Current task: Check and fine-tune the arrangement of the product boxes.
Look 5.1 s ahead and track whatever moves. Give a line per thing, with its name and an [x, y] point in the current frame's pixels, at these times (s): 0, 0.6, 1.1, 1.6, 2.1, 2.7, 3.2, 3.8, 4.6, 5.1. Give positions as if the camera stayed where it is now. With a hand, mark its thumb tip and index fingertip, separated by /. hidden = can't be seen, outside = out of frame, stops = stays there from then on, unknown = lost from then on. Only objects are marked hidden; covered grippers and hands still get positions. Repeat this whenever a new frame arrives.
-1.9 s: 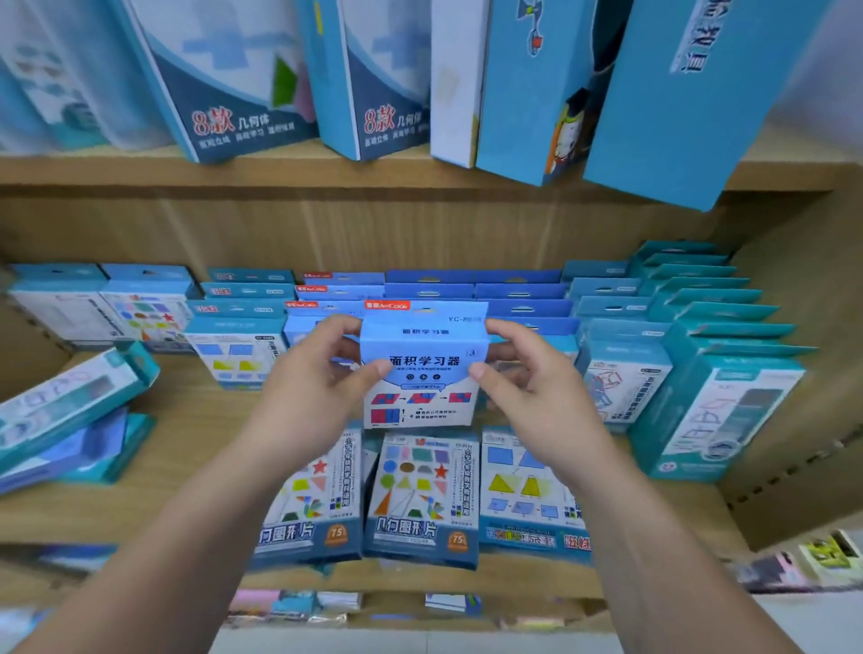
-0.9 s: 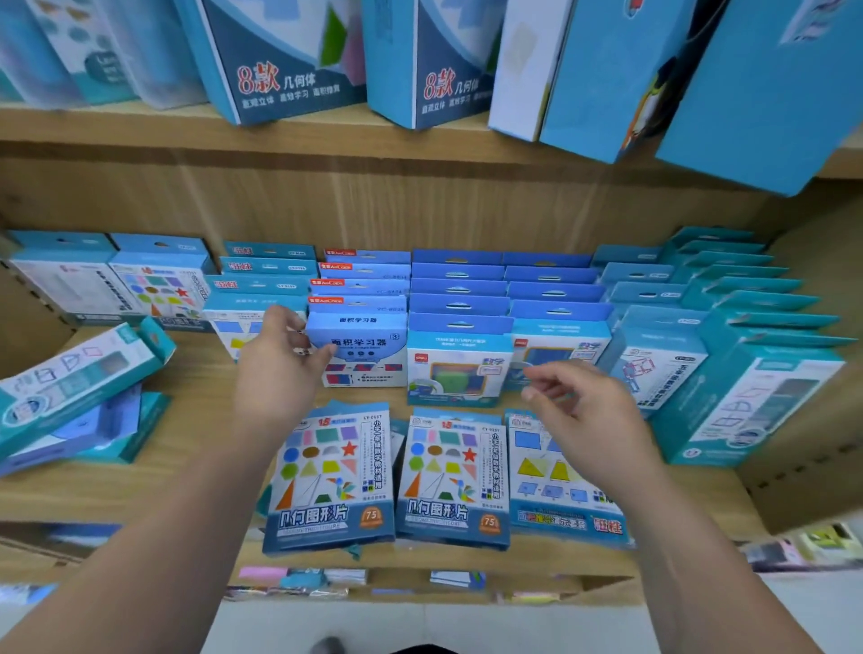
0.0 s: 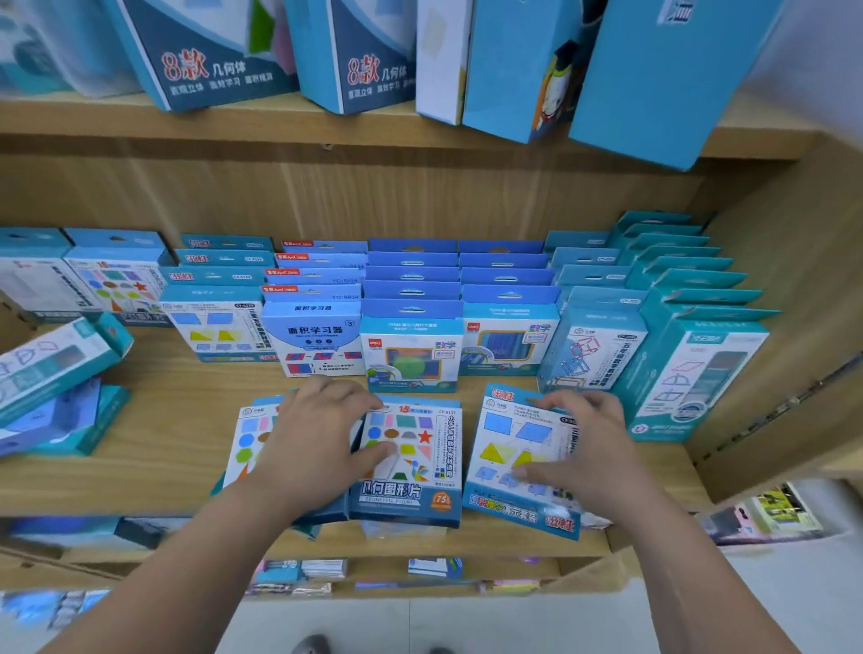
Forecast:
teal box with blue and yellow shapes: [526, 461] [356, 370] [174, 342] [220, 334] [240, 336] [237, 347] stops
blue box of colorful geometric shapes: [270, 452] [286, 475] [286, 475] [285, 460] [285, 459] [277, 427] [207, 380] [64, 242] [114, 291] [112, 286]
slim teal geometry-tool box: [51, 368] [51, 368] [51, 368] [51, 368] [51, 368] [51, 368] [51, 368] [63, 369] [56, 395] [24, 335]
left hand: [398, 445]/[379, 413] [317, 372]/[319, 337] [131, 358]/[120, 329] [174, 340]/[171, 312] [191, 344]/[191, 318] [189, 388]/[206, 366] [175, 395]/[168, 359] [39, 388]/[36, 330] outside/[19, 345] outside
right hand: [514, 479]/[535, 409] [359, 378]/[374, 321] [223, 346]/[232, 297] [249, 458]/[302, 380] [257, 456]/[292, 402] [264, 389]/[296, 363] [211, 379]/[215, 317] [76, 254]/[90, 216] [108, 283]/[118, 240] [10, 236]/[52, 256]

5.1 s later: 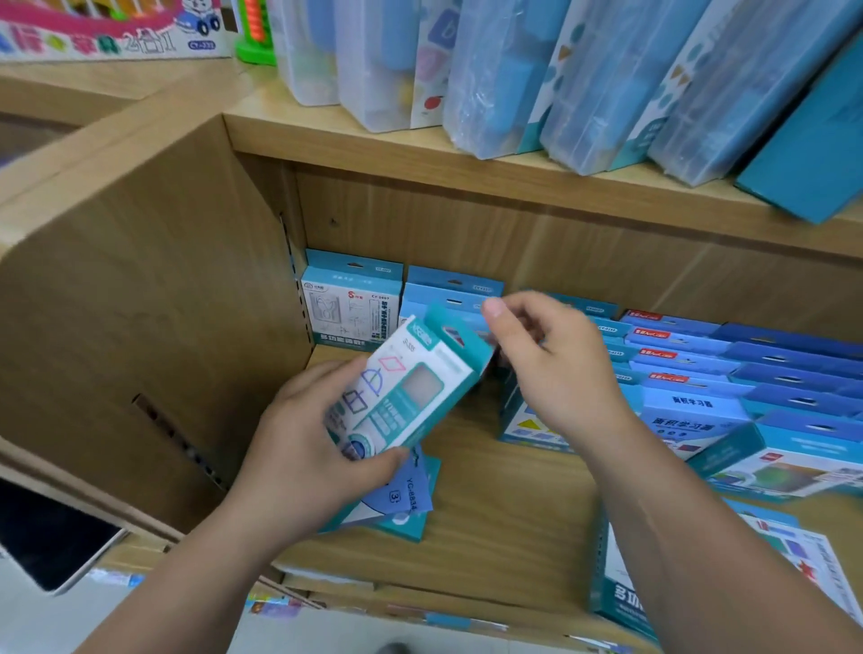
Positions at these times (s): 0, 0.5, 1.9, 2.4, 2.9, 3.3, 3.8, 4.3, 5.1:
blue box of colorful geometric shapes: [806, 560] [806, 560] [806, 560] [806, 560] [806, 560] outside outside outside [561, 424]
slim teal geometry-tool box: [402, 391] [598, 426] outside outside outside outside outside outside hidden
white and teal multifunction kit box: [623, 580] [623, 580] [623, 580] [623, 580] [623, 580] [651, 557] [620, 553] [611, 563] [611, 563]
left hand: [400, 457]/[370, 351] [594, 431]/[605, 363] outside outside [857, 567]/[831, 535] [759, 591]/[643, 495] [704, 585]/[604, 475] [716, 555]/[665, 505] [446, 389]/[437, 366]
right hand: [484, 305]/[484, 322] [681, 389]/[664, 379] outside outside outside [815, 607]/[810, 505] [806, 652]/[838, 567] [834, 569]/[854, 536] [582, 448]/[601, 389]

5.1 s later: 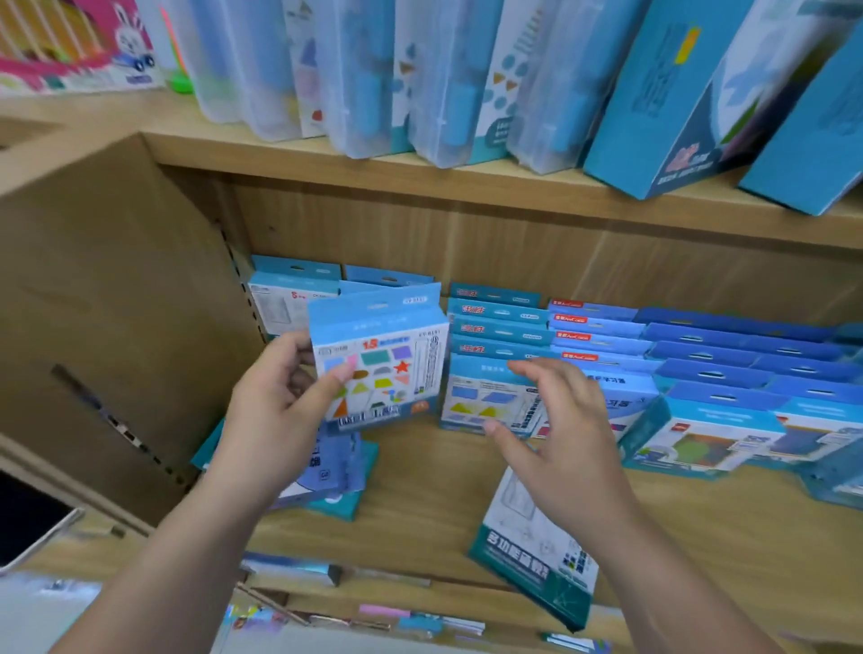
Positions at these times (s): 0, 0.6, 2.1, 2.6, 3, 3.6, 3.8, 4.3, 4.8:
blue box of colorful geometric shapes: [380, 359] [386, 343] [406, 349] stops
white and teal multifunction kit box: [539, 542] [539, 542] [541, 532] [514, 525] [503, 508] [431, 393] [357, 340] [297, 328] [292, 322]
blue and white area-learning box: [317, 469] [317, 469] [310, 447] [324, 454] [349, 468] [308, 472] [306, 473] [295, 458] [289, 449]
left hand: [349, 362]/[344, 343] [358, 340]/[350, 316] [362, 419]/[326, 365] [350, 502]/[302, 414] [373, 511]/[325, 425] [344, 511]/[278, 436] [318, 536]/[275, 445] [294, 519]/[263, 433] [291, 506]/[266, 417]
right hand: [489, 419]/[507, 365] [492, 424]/[501, 365] [509, 502]/[534, 438] [478, 541]/[522, 457] [495, 508]/[509, 426] [448, 388]/[423, 310] [372, 335]/[358, 266] [296, 323]/[290, 277] [299, 298]/[324, 277]

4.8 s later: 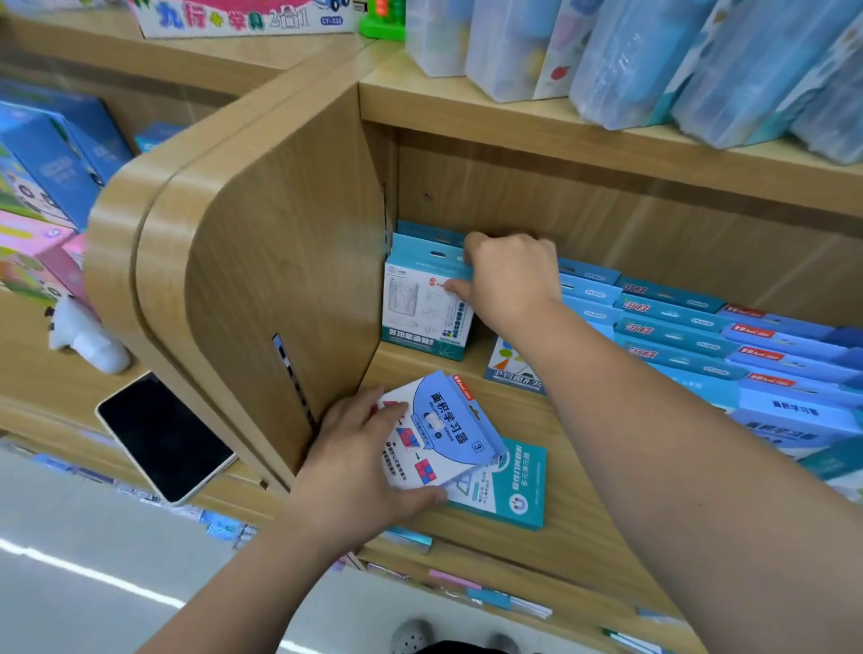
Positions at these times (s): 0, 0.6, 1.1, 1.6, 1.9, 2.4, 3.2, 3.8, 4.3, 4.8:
blue and white area-learning box: [434, 432] [522, 402] [732, 482] [782, 454] [775, 446] stops
slim teal geometry-tool box: [492, 485] [492, 485] [492, 485] [492, 485] [492, 485] [492, 485] [471, 474] [557, 473] [812, 527] outside
left hand: [452, 495]/[408, 394] [534, 483]/[485, 364] [685, 462]/[694, 406] [740, 452]/[726, 426] [735, 446]/[725, 434] [690, 472]/[672, 452] [487, 496]/[429, 418] [558, 439]/[569, 400] outside/[825, 487] outside
right hand: [445, 274]/[471, 253] [597, 392]/[592, 395] [791, 494]/[806, 468] outside outside [811, 535]/[807, 502] [508, 514]/[516, 437] [600, 508]/[601, 477] outside outside

